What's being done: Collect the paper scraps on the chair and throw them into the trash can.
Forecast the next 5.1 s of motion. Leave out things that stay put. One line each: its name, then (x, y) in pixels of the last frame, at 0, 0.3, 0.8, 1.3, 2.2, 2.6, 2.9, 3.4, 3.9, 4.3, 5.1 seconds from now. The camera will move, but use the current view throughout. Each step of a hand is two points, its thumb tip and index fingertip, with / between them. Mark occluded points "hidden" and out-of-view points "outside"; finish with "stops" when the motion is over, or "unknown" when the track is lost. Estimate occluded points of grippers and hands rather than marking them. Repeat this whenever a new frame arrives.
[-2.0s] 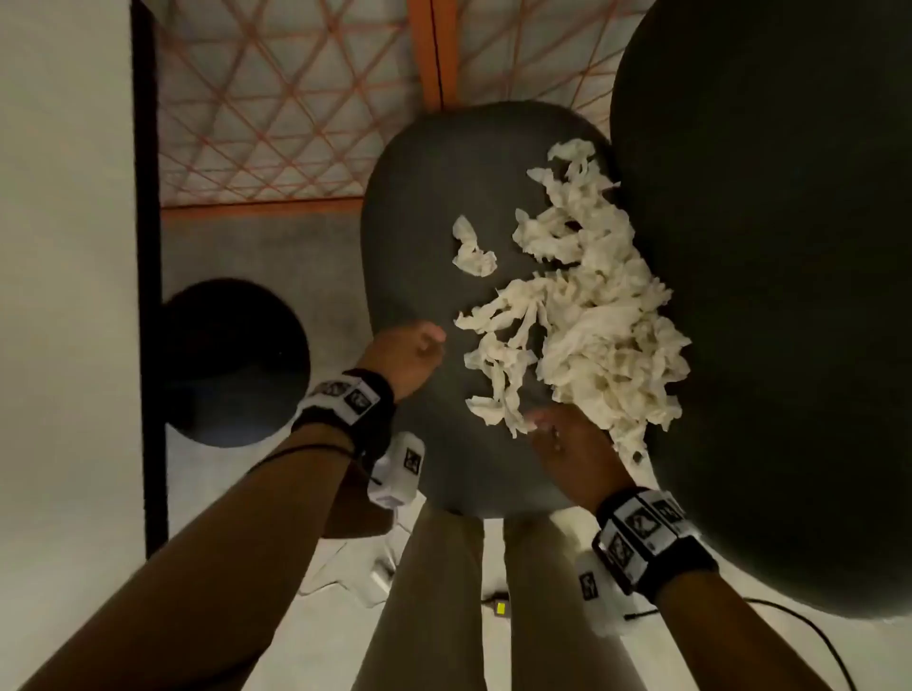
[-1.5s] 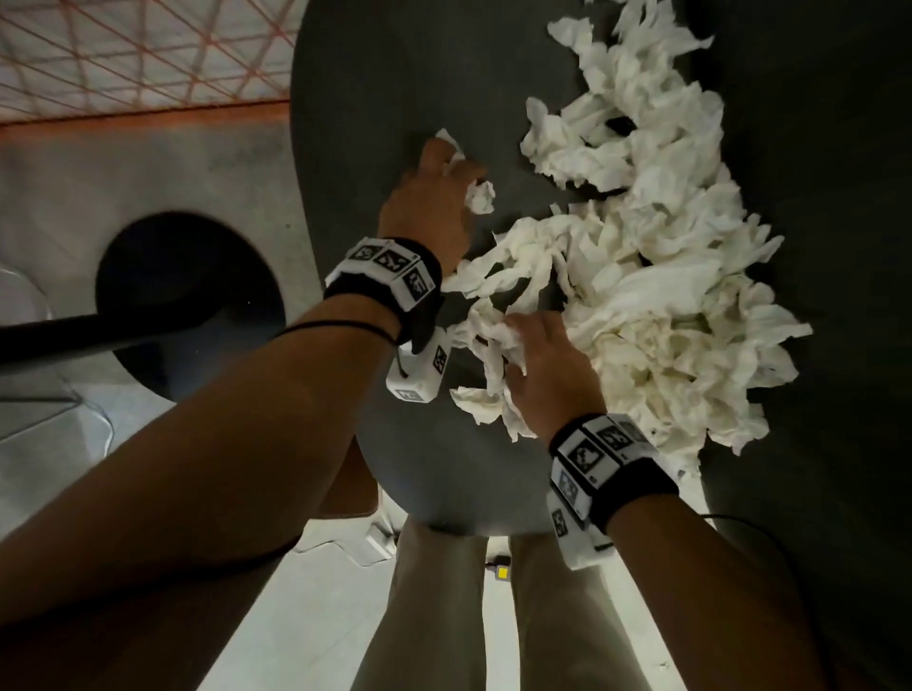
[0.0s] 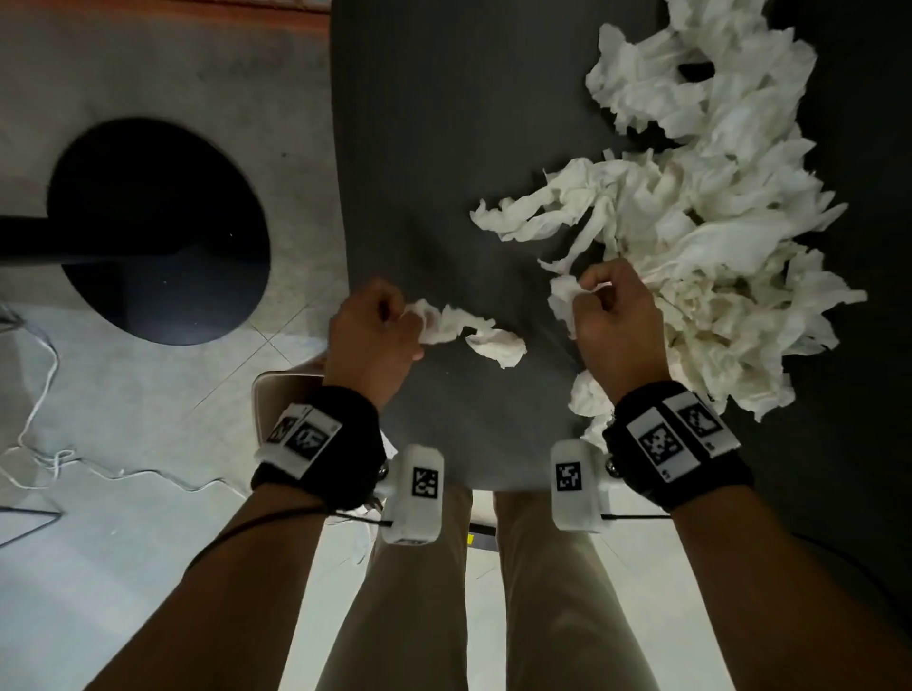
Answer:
first handful of white paper scraps: (463, 331) (498, 349) (481, 350) (532, 198) (424, 222) (582, 149) (569, 172) (433, 300) (455, 305) (494, 333) (569, 382)
second handful of white paper scraps: (573, 313) (581, 332) (570, 262) (572, 273) (502, 227) (553, 299) (602, 276) (671, 225) (766, 156) (796, 306) (634, 408)
left hand: (406, 316)/(408, 321) (487, 331)/(468, 356) (483, 340)/(469, 332) (533, 190)/(517, 165) (426, 213)/(438, 192) (586, 168)/(591, 113) (560, 175)/(532, 171) (413, 284)/(426, 270) (460, 268)/(454, 282) (515, 320)/(531, 275) (597, 376)/(598, 378)
right hand: (586, 298)/(579, 290) (586, 285)/(591, 342) (558, 248)/(586, 219) (559, 249)/(558, 304) (499, 252)/(508, 265) (572, 308)/(562, 294) (572, 259)/(578, 268) (617, 116)/(660, 49) (719, 147)/(730, 192) (783, 290)/(797, 241) (600, 347)/(591, 321)

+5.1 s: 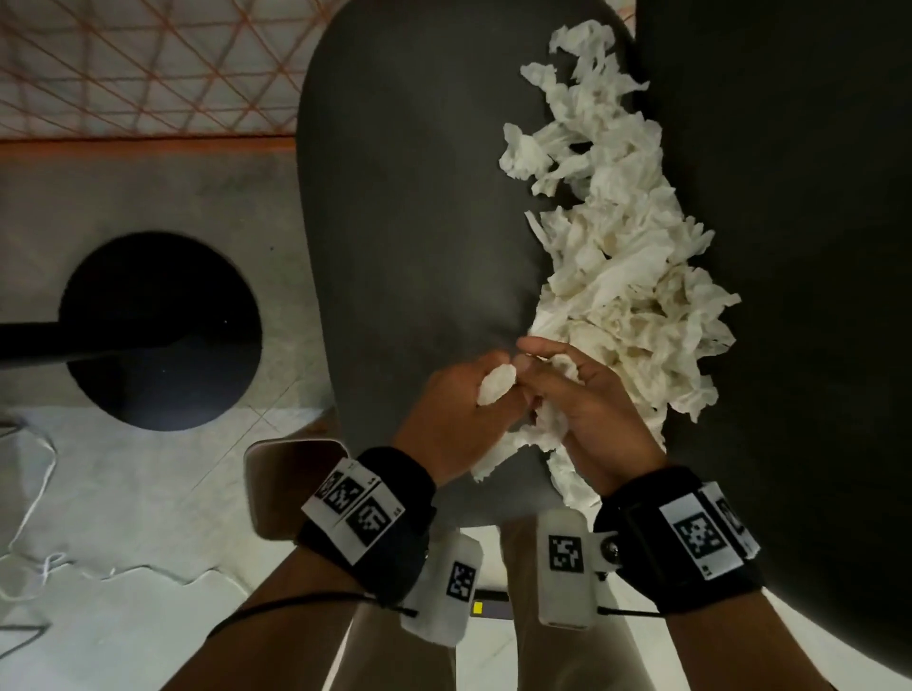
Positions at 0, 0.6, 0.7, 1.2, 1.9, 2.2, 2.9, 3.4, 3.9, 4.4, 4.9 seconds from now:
first handful of white paper scraps: (496, 392) (491, 459) (489, 468) (403, 564) (252, 575) (290, 517) (293, 480) hidden hidden hidden hidden
second handful of white paper scraps: (550, 406) (536, 431) (526, 443) (437, 531) hidden hidden (305, 478) hidden hidden hidden hidden
third handful of white paper scraps: hidden hidden hidden hidden hidden hidden hidden (554, 492) (586, 490) (530, 473) (546, 444)
fourth handful of white paper scraps: hidden hidden hidden hidden hidden hidden hidden (585, 475) (622, 470) (625, 453) (660, 475)
left hand: (526, 389)/(528, 391) (517, 450)/(511, 430) (511, 461)/(515, 459) (424, 540)/(424, 504) (260, 544)/(291, 555) (299, 510)/(303, 495) (301, 525)/(297, 500) (363, 530)/(373, 509) (573, 502)/(602, 460) (518, 480)/(516, 487) (596, 429)/(571, 417)
right hand: (521, 361)/(516, 343) (492, 357)/(496, 371) (488, 379)/(499, 389) (408, 462)/(417, 494) (296, 536)/(312, 566) (318, 497)/(316, 493) (324, 517)/(307, 494) (402, 545)/(381, 534) (621, 491)/(620, 455) (616, 465)/(618, 465) (646, 475)/(657, 448)

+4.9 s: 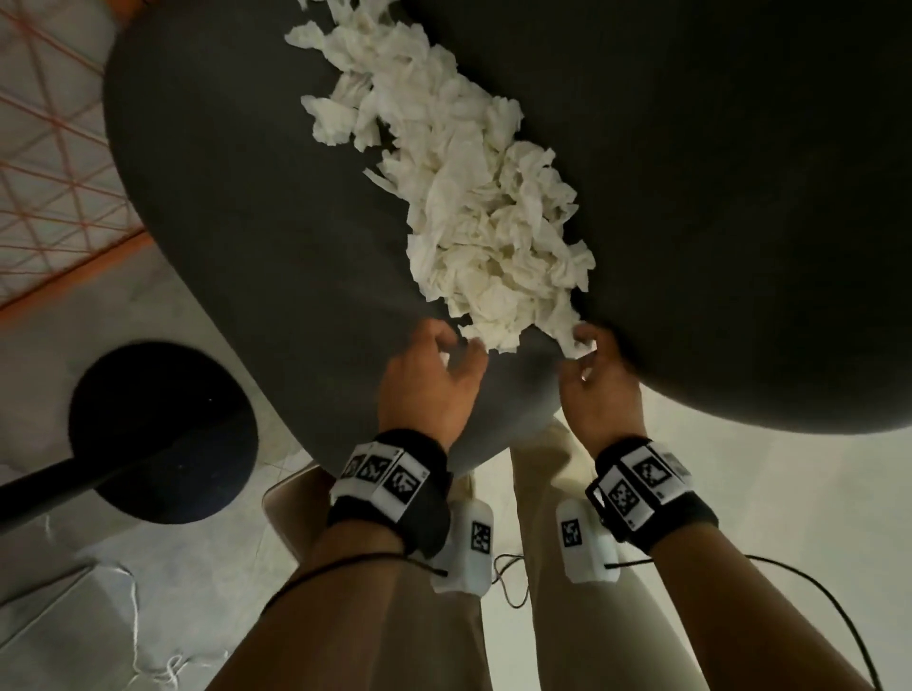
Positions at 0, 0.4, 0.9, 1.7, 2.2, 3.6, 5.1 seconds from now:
third handful of white paper scraps: (453, 373) (454, 346) (437, 361) (428, 336) (458, 345) (439, 427) (393, 468)
fourth handful of white paper scraps: (581, 356) (566, 343) (579, 363) (533, 385) hidden (529, 399) (434, 426)
left hand: (483, 340)/(461, 339) (463, 339)/(461, 342) (416, 321)/(437, 322) (430, 330)/(420, 336) (494, 319)/(473, 314) (464, 408)/(449, 410) (383, 468)/(383, 460)
right hand: (570, 362)/(574, 332) (563, 346)/(565, 343) (568, 363)/(582, 389) (549, 345)/(568, 367) (553, 330)/(579, 301) (528, 383)/(549, 378) (354, 442)/(343, 421)

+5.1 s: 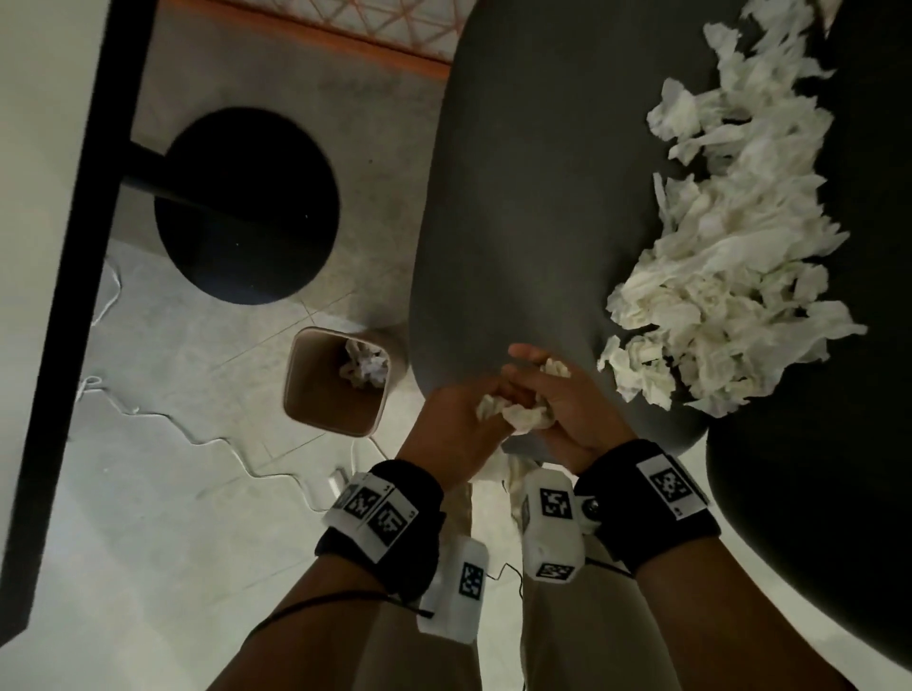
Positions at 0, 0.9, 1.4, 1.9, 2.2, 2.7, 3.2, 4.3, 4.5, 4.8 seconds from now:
third handful of white paper scraps: (493, 410) (417, 477) (325, 476) (335, 407) (354, 376) (354, 376) hidden hidden hidden hidden
fourth handful of white paper scraps: (536, 405) (455, 464) (391, 430) (369, 396) (367, 375) (367, 375) hidden hidden hidden hidden
fifth handful of white paper scraps: hidden hidden hidden hidden hidden hidden (636, 379) (609, 400) (589, 416) (593, 394)
sixth handful of white paper scraps: hidden hidden hidden hidden hidden hidden (674, 395) (664, 391) (662, 391) (644, 394)
left hand: (525, 410)/(526, 403) (417, 485)/(423, 480) (303, 433)/(315, 455) (322, 375)/(331, 386) (330, 381)/(337, 371) (358, 436)/(367, 425) (506, 446)/(519, 443) (562, 398)/(570, 402) (552, 377)/(580, 380) (615, 354)/(580, 375)
right hand: (508, 370)/(508, 347) (402, 455)/(399, 447) (371, 422)/(352, 418) (340, 368)/(338, 368) (340, 368)/(354, 356) (366, 442)/(357, 436) (574, 465)/(562, 448) (642, 415)/(653, 404) (635, 411)/(661, 373) (643, 399)/(641, 395)

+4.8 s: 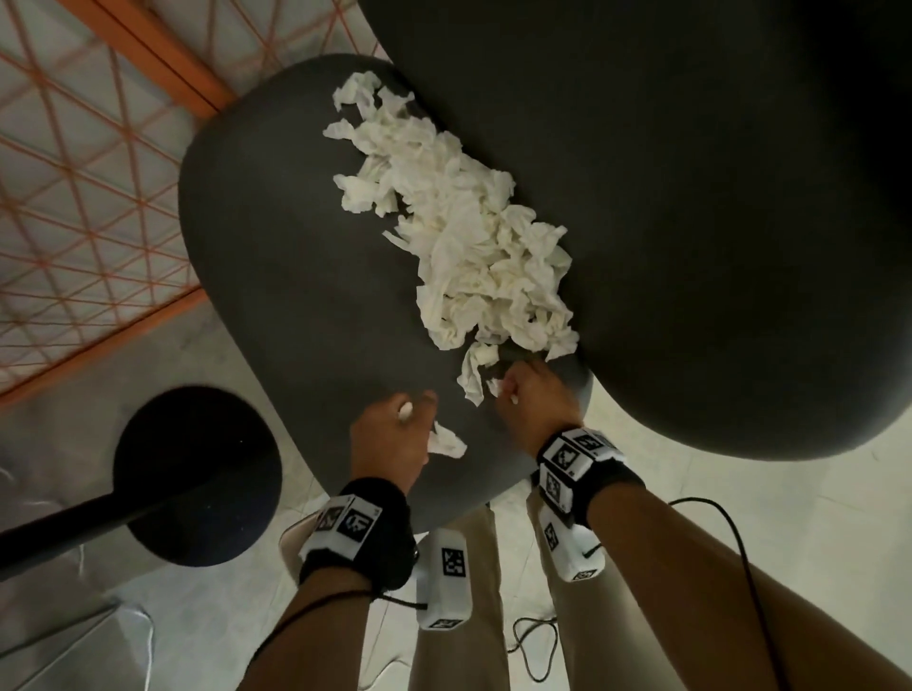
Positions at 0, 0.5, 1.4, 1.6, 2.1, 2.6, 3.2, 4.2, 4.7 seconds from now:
fifth handful of white paper scraps: (435, 433) (473, 404) (462, 358) (464, 355) (407, 382) (488, 358) (427, 366) (353, 430) (281, 507)
sixth handful of white paper scraps: (497, 388) (541, 394) (549, 382) (531, 372) (517, 365) (526, 339) (510, 383) (456, 407) (374, 442)
left hand: (430, 388)/(421, 424) (482, 374)/(468, 386) (477, 318)/(454, 309) (472, 313)/(465, 313) (397, 365)/(398, 361) (506, 330)/(514, 296) (434, 350)/(422, 353) (374, 428)/(372, 405) (291, 475)/(305, 476)
right hand: (505, 389)/(507, 385) (559, 380)/(541, 368) (562, 387)/(550, 378) (556, 358)/(549, 371) (540, 335)/(548, 336) (539, 328)/(535, 340) (530, 381)/(543, 393) (460, 384)/(456, 377) (382, 427)/(360, 428)

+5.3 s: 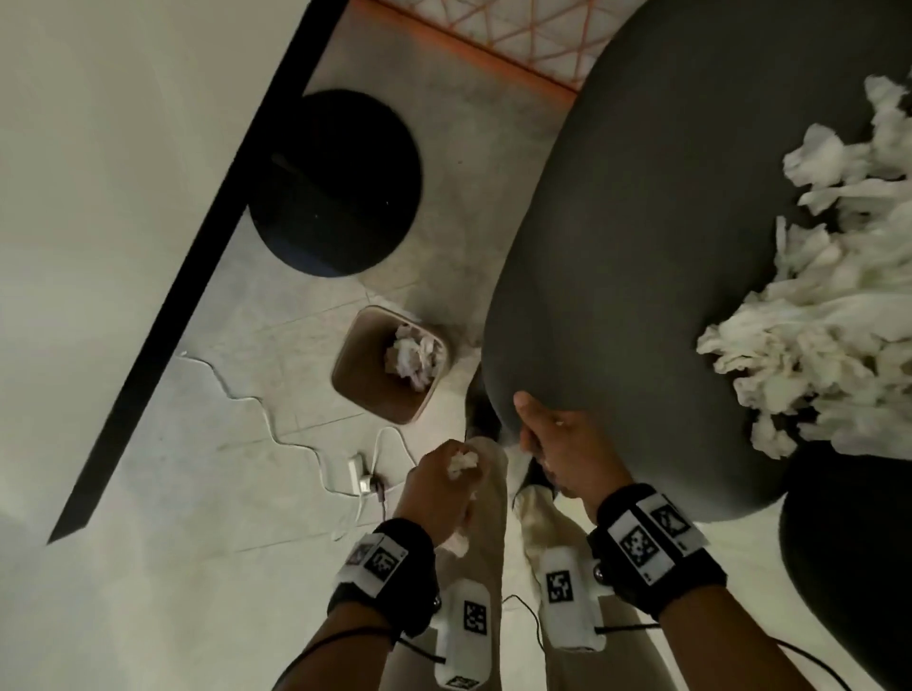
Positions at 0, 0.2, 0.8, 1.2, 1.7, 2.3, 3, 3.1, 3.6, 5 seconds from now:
fifth handful of white paper scraps: (462, 467) (458, 507) (405, 399) (383, 354) (407, 346) hidden hidden hidden hidden hidden
long white paper scrap: hidden hidden hidden hidden hidden (766, 332) (801, 318) (821, 318) (774, 367) (703, 334)
small crumpled white paper scrap: (772, 437) (772, 437) (772, 437) (772, 437) (772, 437) (772, 437) (772, 434) (755, 435) (788, 473) (750, 415)
left hand: (480, 471)/(483, 467) (471, 507)/(484, 517) (386, 378)/(390, 399) (400, 362)/(391, 346) (400, 386)/(400, 365) (526, 420)/(545, 416) (822, 338)/(806, 316) (844, 327)/(795, 335) (780, 356)/(754, 364) (692, 310)/(716, 313)
right hand: (519, 390)/(530, 444) (491, 440)/(524, 483) (419, 404)/(409, 407) (401, 350)/(411, 339) (407, 375)/(408, 355) (576, 434)/(565, 419) (754, 448)/(795, 415) (763, 448)/(783, 419) (803, 486)/(808, 472) (786, 395)/(795, 407)

